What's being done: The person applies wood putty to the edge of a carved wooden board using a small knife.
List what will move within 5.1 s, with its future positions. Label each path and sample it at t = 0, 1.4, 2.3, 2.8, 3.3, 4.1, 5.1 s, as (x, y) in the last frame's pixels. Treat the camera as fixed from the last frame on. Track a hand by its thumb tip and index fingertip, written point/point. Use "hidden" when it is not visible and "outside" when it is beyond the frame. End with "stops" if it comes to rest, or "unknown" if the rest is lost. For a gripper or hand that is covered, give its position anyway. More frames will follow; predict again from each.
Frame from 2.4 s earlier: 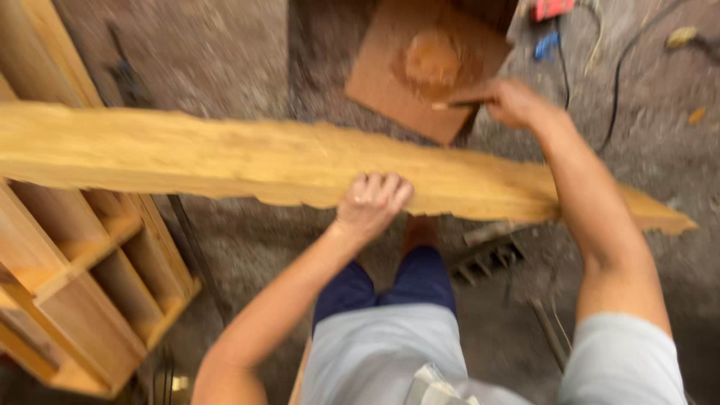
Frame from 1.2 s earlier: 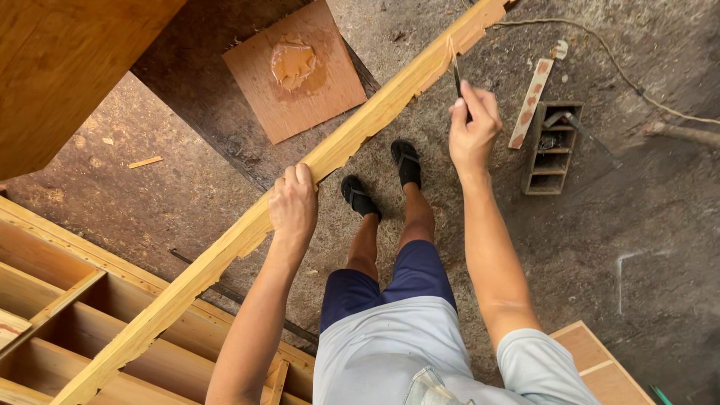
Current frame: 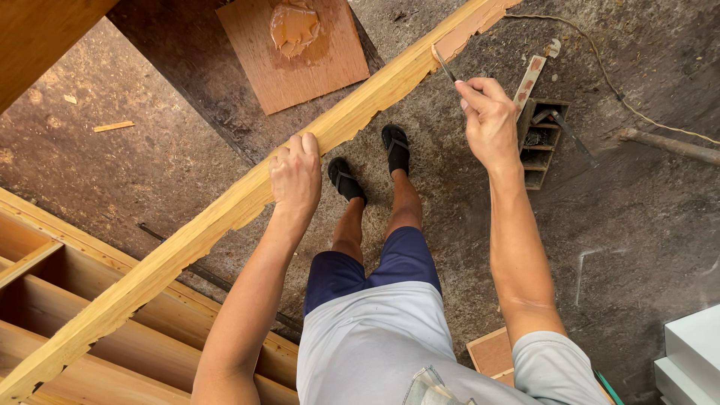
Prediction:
long carved wooden board: (287, 161) (274, 169) (270, 168) (274, 163) (271, 165) (274, 165) (258, 174)
small knife: (450, 74) (406, 101) (408, 106) (433, 70) (432, 76) (411, 94) (354, 18)
left hand: (305, 154)/(304, 149) (301, 151)/(299, 151) (297, 148)/(296, 148) (297, 148)/(296, 149) (299, 148)/(297, 149) (301, 145)/(300, 146) (295, 168)/(287, 158)
right hand: (465, 99)/(458, 80) (420, 129)/(413, 110) (421, 133)/(415, 115) (454, 90)/(445, 78) (447, 102)/(441, 86) (420, 124)/(416, 105) (375, 14)/(361, 11)

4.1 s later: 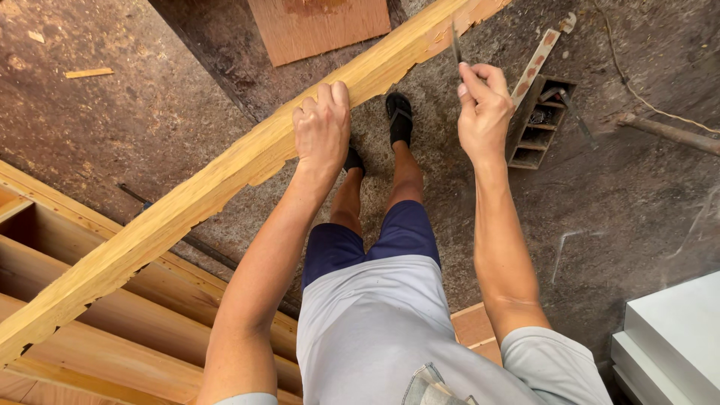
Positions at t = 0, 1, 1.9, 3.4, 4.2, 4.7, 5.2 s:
long carved wooden board: (298, 121) (276, 132) (275, 98) (266, 118) (269, 111) stops
small knife: (458, 53) outside (400, 18) (399, 0) outside outside outside
left hand: (329, 102)/(329, 102) (319, 127)/(313, 114) (307, 108)/(301, 96) (309, 104)/(298, 101) (309, 113)/(300, 106) (306, 106)/(299, 102) (295, 124)/(289, 113)
right hand: (463, 86)/(462, 65) outside outside/(416, 2) outside outside outside outside

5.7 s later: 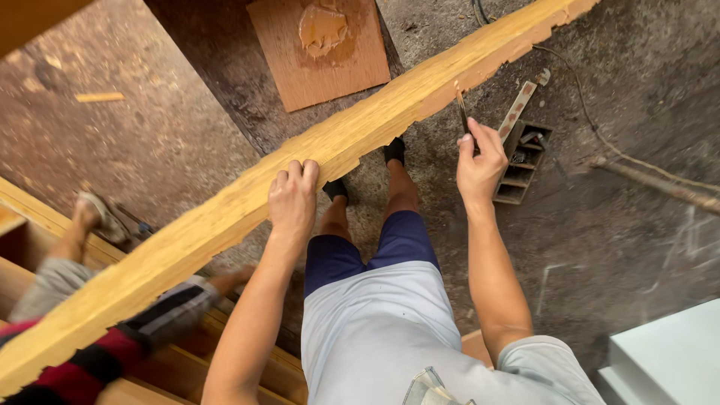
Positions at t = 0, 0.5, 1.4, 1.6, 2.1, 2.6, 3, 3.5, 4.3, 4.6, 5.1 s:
small knife: (464, 116) (471, 112) (423, 134) (418, 118) (428, 119) (444, 122) (433, 126) (424, 124) (457, 122) (427, 127) (410, 152)
left hand: (306, 177)/(306, 169) (309, 173)/(311, 166) (307, 170)/(309, 162) (307, 170)/(308, 161) (306, 170)/(310, 160) (306, 167)/(309, 159) (305, 168)/(308, 159) (304, 166)/(307, 157) (307, 164)/(310, 156) stops
right hand: (467, 135)/(471, 118) (476, 137)/(478, 121) (435, 154)/(432, 139) (425, 148)/(424, 134) (438, 140)/(436, 125) (451, 149)/(450, 133) (443, 152)/(442, 138) (433, 151)/(430, 133) (458, 146)/(458, 132) (436, 148)/(430, 132) (419, 176)/(417, 161)

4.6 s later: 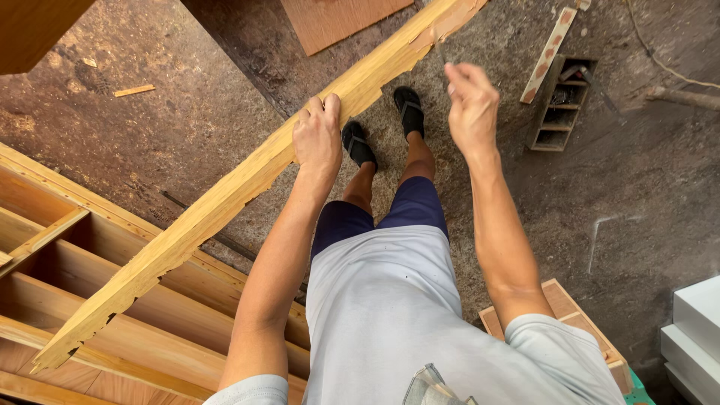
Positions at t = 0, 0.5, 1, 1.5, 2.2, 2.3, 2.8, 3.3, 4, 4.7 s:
small knife: (442, 58) (427, 89) (424, 68) (407, 78) (435, 76) (434, 71) (432, 81) (431, 68) (430, 59) (461, 17)
left hand: (325, 120)/(326, 107) (323, 117)/(326, 106) (321, 117)/(323, 104) (323, 117)/(324, 106) (323, 112)/(326, 102) (326, 113)/(328, 100) (349, 108)/(320, 106) (334, 108)/(323, 100) (319, 104)/(318, 100) (323, 107)/(317, 97)
right hand: (455, 81)/(446, 63) (440, 115)/(436, 98) (436, 98)/(428, 81) (415, 108)/(411, 90) (439, 99)/(437, 84) (438, 92)/(437, 75) (438, 100)/(435, 93) (442, 103)/(437, 83) (439, 89)/(436, 67) (473, 53)/(470, 34)

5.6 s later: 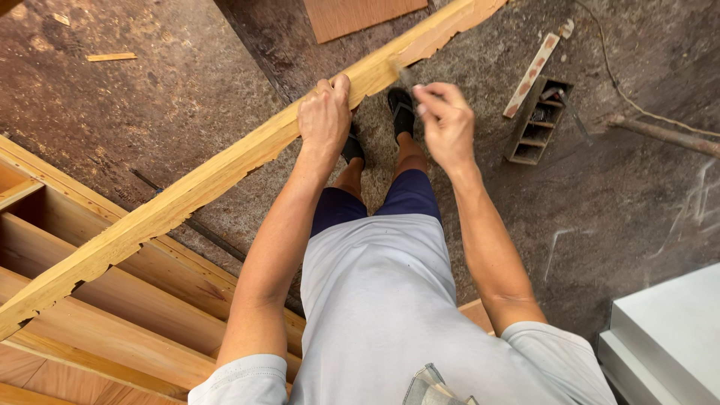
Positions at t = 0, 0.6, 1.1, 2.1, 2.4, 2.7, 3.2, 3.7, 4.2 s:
long carved wooden board: (313, 110) (314, 111) (299, 123) (322, 117) (317, 111) (318, 107) (342, 99) (342, 102) (314, 125)
small knife: (408, 81) (426, 21) (346, 74) (353, 61) (349, 52) (355, 49) (395, 43) (404, 36) (423, 24)
left hand: (334, 93)/(333, 89) (340, 93)/(338, 91) outside outside outside outside outside outside (304, 151)/(275, 111)
right hand: (424, 103)/(420, 82) (436, 37)/(444, 17) (357, 104)/(348, 66) (369, 94)/(360, 54) (362, 86)/(352, 46) (373, 86)/(365, 43) (404, 79)/(397, 30) (422, 77)/(417, 24) (423, 72)/(434, 9)

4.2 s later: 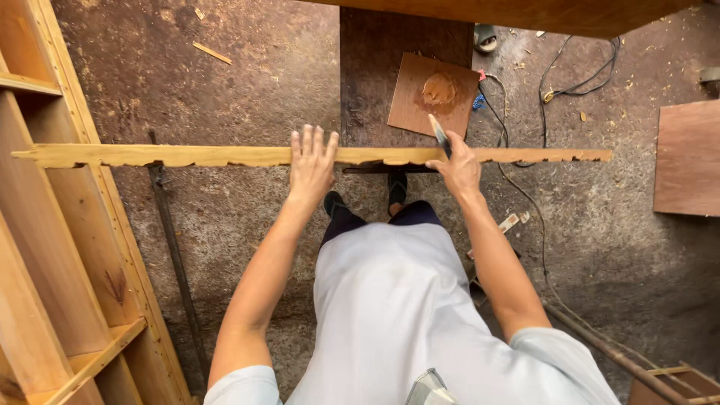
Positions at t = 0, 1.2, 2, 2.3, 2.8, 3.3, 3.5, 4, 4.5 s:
long carved wooden board: (349, 156) (357, 121) (360, 122) (371, 132) (381, 114) (389, 115) (365, 116) (378, 111) (381, 110)
small knife: (442, 138) hidden hidden hidden (462, 35) (458, 153) (453, 159) (481, 141) (492, 136)
left hand: (330, 169)/(334, 132) (340, 138)/(341, 127) (342, 136)/(344, 127) (339, 151)/(342, 140) (309, 113)/(319, 99) (348, 130)/(351, 107) (349, 122)/(357, 110) (361, 129)/(373, 106) (362, 126)/(373, 105)
right hand: (430, 163)/(451, 135) (462, 94)/(460, 100) (453, 102)/(441, 103) (454, 109)/(442, 107) (471, 49)/(470, 39) (455, 165)/(462, 158) (448, 173)/(454, 165) (474, 154)/(482, 145) (489, 154)/(495, 143)

